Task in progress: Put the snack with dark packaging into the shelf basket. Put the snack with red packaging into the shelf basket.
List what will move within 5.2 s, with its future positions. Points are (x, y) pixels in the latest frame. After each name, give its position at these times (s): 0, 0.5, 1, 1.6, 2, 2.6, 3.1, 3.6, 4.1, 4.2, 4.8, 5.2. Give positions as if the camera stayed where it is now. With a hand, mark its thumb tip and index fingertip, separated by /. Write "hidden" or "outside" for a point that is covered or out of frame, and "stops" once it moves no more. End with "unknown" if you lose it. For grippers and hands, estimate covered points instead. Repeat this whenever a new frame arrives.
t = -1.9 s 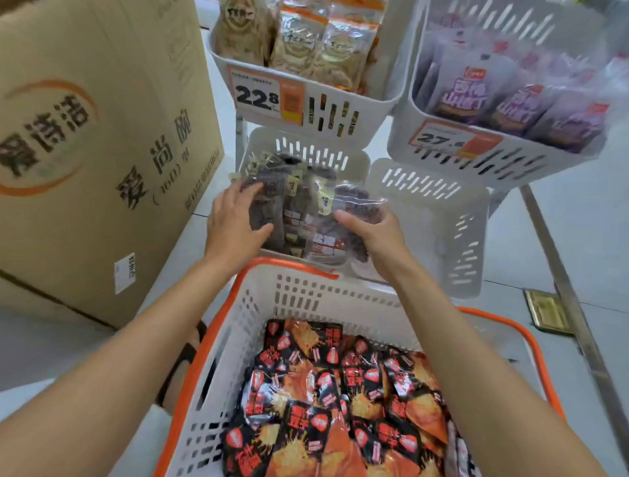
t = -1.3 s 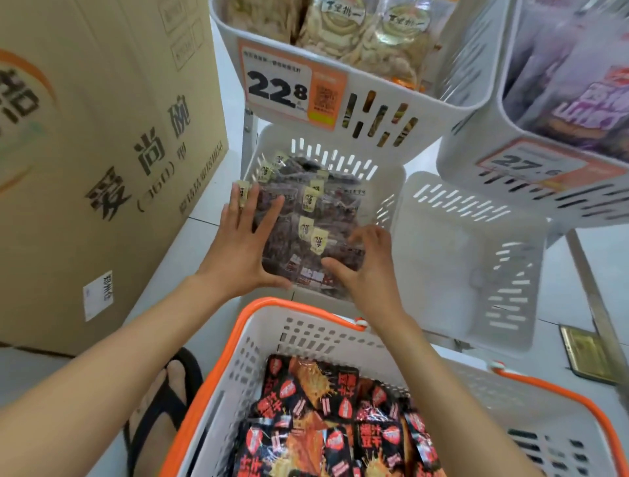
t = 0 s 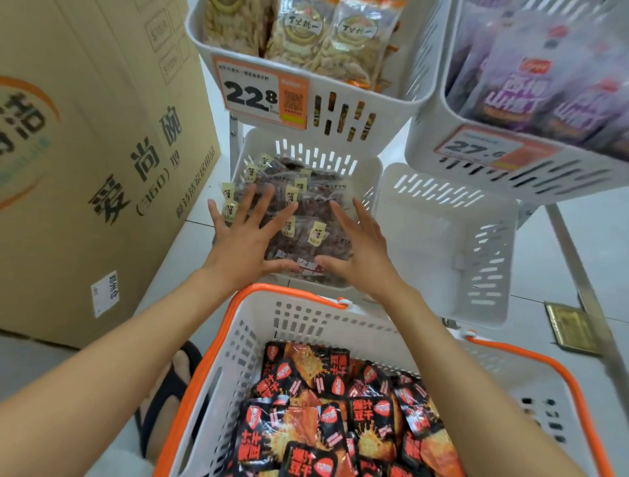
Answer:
bunch of red-black snack packets: hidden hidden (311, 443) (394, 413) (394, 385) (418, 363) (401, 285) (383, 290) (393, 295) stops
bunch of red-black snack packets: hidden hidden hidden hidden hidden hidden hidden hidden hidden hidden (360, 396) (311, 402)
left hand: (297, 262)/(292, 200) (327, 323)/(319, 268) (306, 418)/(293, 366) (399, 407)/(384, 385) (344, 340)/(339, 345) (407, 400)/(412, 340) (393, 320)/(372, 259) (384, 315)/(372, 267) (372, 322)/(373, 295) (354, 343)/(357, 318) (363, 417)/(359, 409) (313, 425)/(311, 416)
right hand: (315, 255)/(334, 199) (352, 327)/(367, 275) outside/(333, 421) (397, 427)/(401, 376) (452, 373)/(459, 357) (428, 379)/(459, 281) (409, 293)/(404, 278) (386, 299)/(376, 278) (410, 345)/(402, 319) (385, 408)/(373, 366) (391, 463)/(384, 419) outside/(380, 462)

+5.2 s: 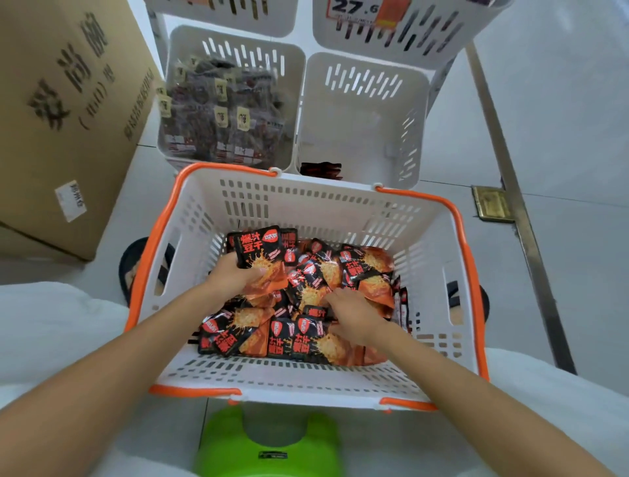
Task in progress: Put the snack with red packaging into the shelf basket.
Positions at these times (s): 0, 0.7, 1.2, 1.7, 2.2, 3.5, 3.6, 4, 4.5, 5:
bunch of red-black snack packets: (260, 258) (300, 236) (307, 227) (318, 223) (342, 126) (320, 161) (321, 162) (325, 163) (316, 163) (319, 156)
left hand: (264, 273)/(262, 267) (314, 254)/(311, 257) (315, 265)/(318, 230) (321, 259)/(318, 226) (342, 164)/(331, 115) (308, 172)/(296, 137) (307, 172)/(295, 137) (308, 173)/(294, 138) (307, 173)/(295, 137) (296, 160)/(299, 136)
right hand: (330, 328)/(324, 301) (317, 223)/(312, 197) (295, 231)/(336, 172) (308, 229)/(339, 154) (352, 149)/(354, 125) (322, 155)/(330, 144) (324, 160)/(336, 141) (325, 164)/(334, 153) (308, 162)/(315, 145) (323, 187)/(324, 158)

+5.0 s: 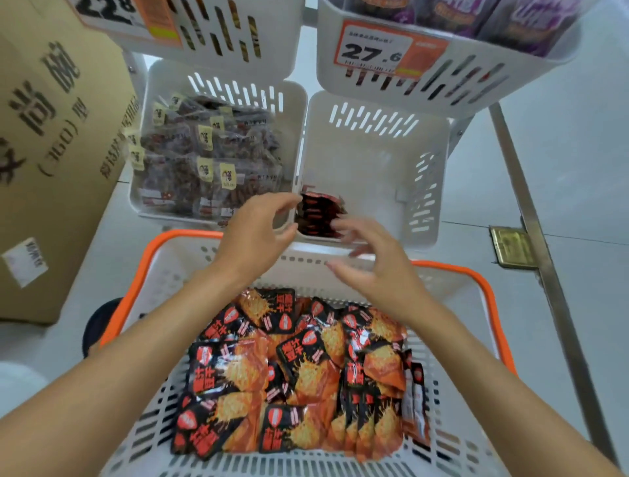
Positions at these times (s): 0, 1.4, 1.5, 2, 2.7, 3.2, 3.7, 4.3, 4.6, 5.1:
bunch of red-black snack packets: hidden (276, 355) (294, 373) (296, 360) (305, 328) (352, 192) (323, 197) (324, 191) stops
left hand: (294, 223)/(298, 194) (304, 353)/(270, 340) (308, 353)/(294, 348) (287, 367)/(292, 369) (303, 385)/(316, 336) (337, 244)/(327, 184) (321, 239)/(297, 174) (320, 228)/(305, 176) (310, 267)/(313, 227) (310, 341)/(287, 326)
right hand: (326, 266)/(329, 228) (345, 348)/(338, 334) (304, 373)/(299, 350) (304, 378)/(322, 303) (291, 352)/(328, 259) (375, 199)/(380, 183) (323, 200)/(327, 186) (323, 210)/(335, 169) (340, 321)/(337, 292) (319, 341)/(319, 362)

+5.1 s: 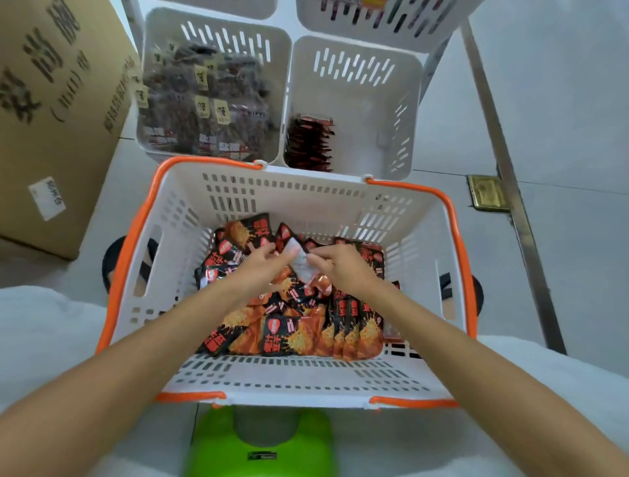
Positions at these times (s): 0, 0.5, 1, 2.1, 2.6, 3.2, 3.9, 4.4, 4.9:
bunch of red-black snack packets: (298, 260) (258, 275) (303, 269) (337, 94) (309, 112) (312, 105) stops
bunch of red-black snack packets: hidden hidden hidden hidden hidden hidden (308, 255) (238, 258) (298, 243)
left hand: (299, 249)/(280, 248) (266, 270)/(266, 263) (321, 296)/(309, 268) (313, 156)/(281, 100) (310, 154)/(282, 106) (296, 163)/(298, 136) (299, 249)/(287, 255) (246, 261)/(241, 264) (304, 261)/(294, 258)
right hand: (308, 255)/(308, 272) (361, 331)/(333, 296) (299, 261)/(299, 231) (342, 98)/(343, 85) (299, 123)/(305, 101) (316, 209)/(315, 182) (299, 269)/(318, 244) (294, 361)/(290, 314) (316, 218)/(305, 231)

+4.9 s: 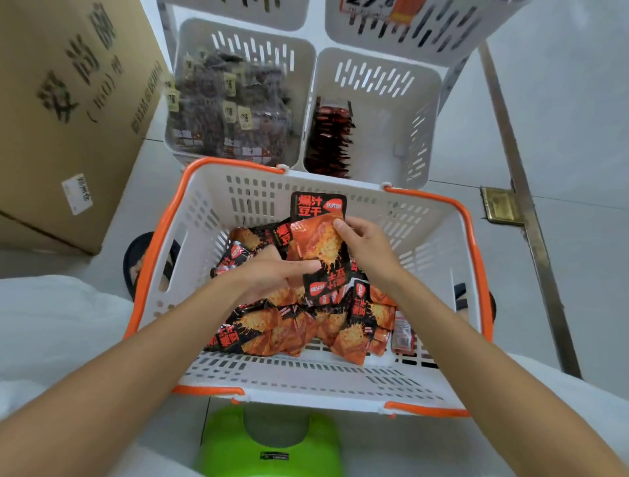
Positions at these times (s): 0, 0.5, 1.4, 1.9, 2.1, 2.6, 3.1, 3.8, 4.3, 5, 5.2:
bunch of red-black snack packets: (317, 246) (294, 196) (332, 190) (354, 97) (333, 100) (332, 100) (340, 96) stops
bunch of red-black snack packets: hidden hidden hidden hidden hidden hidden hidden (258, 240) (244, 230) (302, 238) (309, 216)
left hand: (323, 264)/(311, 261) (283, 189)/(313, 207) (332, 216)/(339, 180) (338, 158)/(311, 103) (329, 160)/(304, 111) (330, 159)/(305, 111) (320, 164)/(317, 134) (259, 258)/(254, 235) (251, 234)/(246, 220) (272, 221)/(274, 224) (296, 248)/(284, 227)
right hand: (335, 223)/(324, 235) (340, 217)/(341, 214) (340, 191)/(332, 135) (356, 106)/(358, 89) (325, 116)/(335, 92) (324, 102)/(330, 86) (348, 177)/(353, 148) (311, 278)/(308, 278) (281, 304)/(304, 279) (340, 234)/(338, 235) (338, 211)/(340, 210)

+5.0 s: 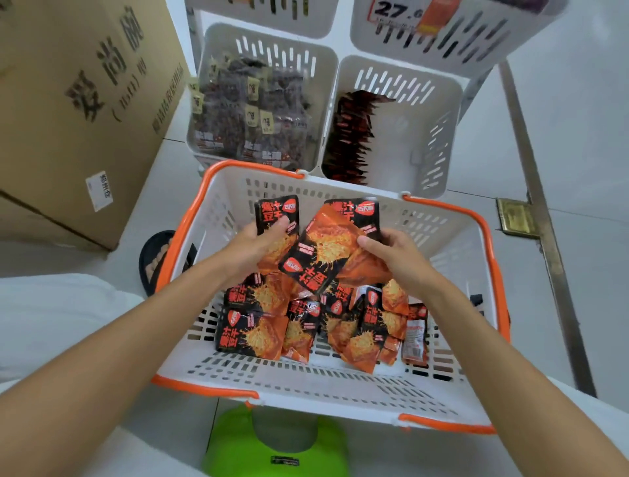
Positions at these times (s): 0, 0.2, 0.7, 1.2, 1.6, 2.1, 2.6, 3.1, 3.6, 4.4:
bunch of red-black snack packets: (319, 243) (327, 222) (317, 228) (313, 208) (324, 214) (331, 189) (426, 132) (394, 175) (417, 149) (392, 168)
left hand: (291, 226)/(291, 228) (313, 253)/(302, 231) (292, 224)/(290, 210) (273, 198)/(271, 188) (297, 187)/(293, 195) (337, 214)/(335, 179) (413, 164)/(417, 129) (376, 188)/(373, 139) (370, 166)/(373, 133) (374, 179)/(378, 174)
right hand: (357, 241)/(355, 242) (357, 218)/(358, 217) (338, 233)/(337, 216) (350, 216)/(354, 196) (346, 214)/(338, 204) (344, 198)/(349, 166) (433, 141)/(440, 115) (406, 168)/(407, 159) (451, 131)/(444, 125) (401, 154)/(406, 135)

